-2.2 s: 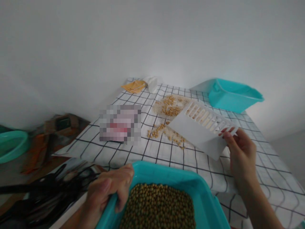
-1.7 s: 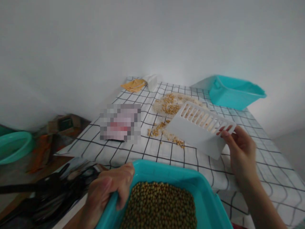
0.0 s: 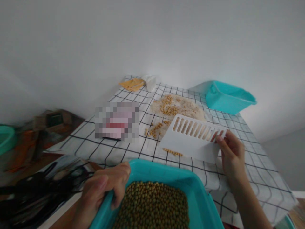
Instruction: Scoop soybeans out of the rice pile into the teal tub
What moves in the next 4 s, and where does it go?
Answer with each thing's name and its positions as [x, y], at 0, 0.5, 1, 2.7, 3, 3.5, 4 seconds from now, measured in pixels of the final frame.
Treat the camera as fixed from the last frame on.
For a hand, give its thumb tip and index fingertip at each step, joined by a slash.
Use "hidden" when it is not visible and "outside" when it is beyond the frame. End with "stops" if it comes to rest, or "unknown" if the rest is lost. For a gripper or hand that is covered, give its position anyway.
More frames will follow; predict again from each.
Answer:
white slotted plastic scraper: [193, 137] [196, 135] [195, 139] [192, 135] [185, 141] [183, 144] [187, 139]
right hand: [217, 135]/[214, 138] [219, 135]/[216, 139] [218, 136]/[215, 139] [214, 134]/[210, 136] [205, 136]/[202, 138] [204, 140]/[201, 142] [208, 135]/[205, 135]

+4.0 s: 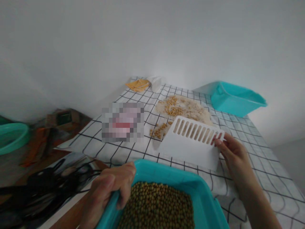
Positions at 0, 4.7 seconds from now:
white slotted plastic scraper: [192, 142] [165, 116]
right hand: [214, 139]/[211, 138] [179, 107]/[176, 108]

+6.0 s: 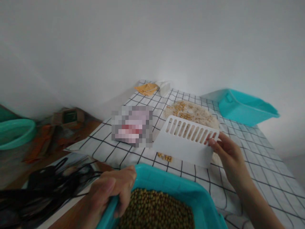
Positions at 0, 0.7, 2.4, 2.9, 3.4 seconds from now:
white slotted plastic scraper: [186, 140] [183, 150] [191, 136] [190, 139] [188, 142]
right hand: [207, 138]/[203, 134] [202, 143]/[200, 146] [212, 138]/[209, 135] [212, 140]/[209, 136] [210, 141]/[207, 139]

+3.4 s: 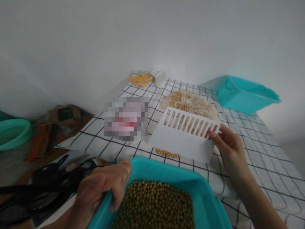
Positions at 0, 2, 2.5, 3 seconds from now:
white slotted plastic scraper: [186, 134] [184, 137] [185, 140] [188, 136]

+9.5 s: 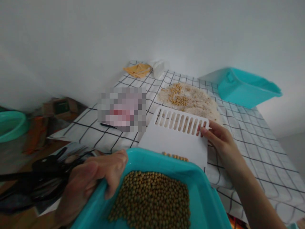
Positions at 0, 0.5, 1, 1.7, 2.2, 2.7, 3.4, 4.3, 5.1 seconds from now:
white slotted plastic scraper: [177, 135] [183, 127] [179, 131] [188, 124] [187, 123] [191, 121] [186, 125] [186, 127] [185, 129]
right hand: [199, 126]/[196, 130] [209, 122]/[208, 126] [201, 125]/[199, 126] [211, 122]/[208, 120] [210, 124]/[207, 122] [213, 124]/[210, 124] [210, 128]/[208, 130] [210, 128]/[207, 131] [208, 131]/[206, 131]

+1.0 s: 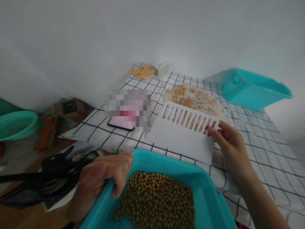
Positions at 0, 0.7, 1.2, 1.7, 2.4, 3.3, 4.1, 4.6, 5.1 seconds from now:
white slotted plastic scraper: [184, 132] [193, 125] [193, 124] [196, 122] [191, 126] [192, 128] [191, 130] [188, 132] [181, 135]
teal plastic tub of soybeans: [159, 196] hidden hidden [159, 191] [156, 192] [157, 194] [157, 193] [146, 193] [145, 194]
right hand: [207, 126]/[205, 128] [217, 123]/[214, 121] [216, 125]/[213, 124] [220, 126]/[216, 125] [216, 129]/[215, 132] [216, 129]/[214, 133] [214, 132]/[212, 133] [211, 132]/[209, 131] [203, 129]/[202, 135]

